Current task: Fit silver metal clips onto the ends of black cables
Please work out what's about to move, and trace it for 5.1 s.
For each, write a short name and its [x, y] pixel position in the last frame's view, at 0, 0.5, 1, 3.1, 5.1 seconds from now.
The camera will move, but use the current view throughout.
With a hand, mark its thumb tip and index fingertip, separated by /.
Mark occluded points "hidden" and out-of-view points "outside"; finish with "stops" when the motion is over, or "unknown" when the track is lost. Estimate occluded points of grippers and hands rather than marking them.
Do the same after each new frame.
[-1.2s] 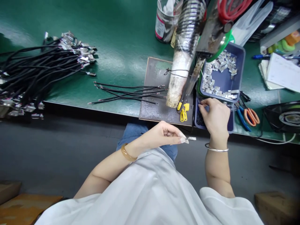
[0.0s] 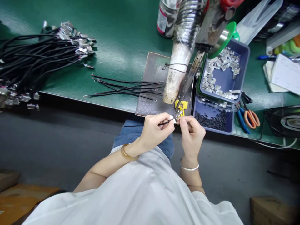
black cable: [162, 124] [164, 124] [157, 122] [169, 137] [151, 118]
left hand: [172, 121]/[170, 127] [174, 123]/[172, 128] [173, 120]/[176, 120] [162, 157]/[160, 163] [168, 119]/[169, 117]
right hand: [181, 119]/[176, 122] [180, 119]/[179, 122] [194, 123]/[194, 115] [166, 140]/[171, 147] [227, 99]/[235, 103]

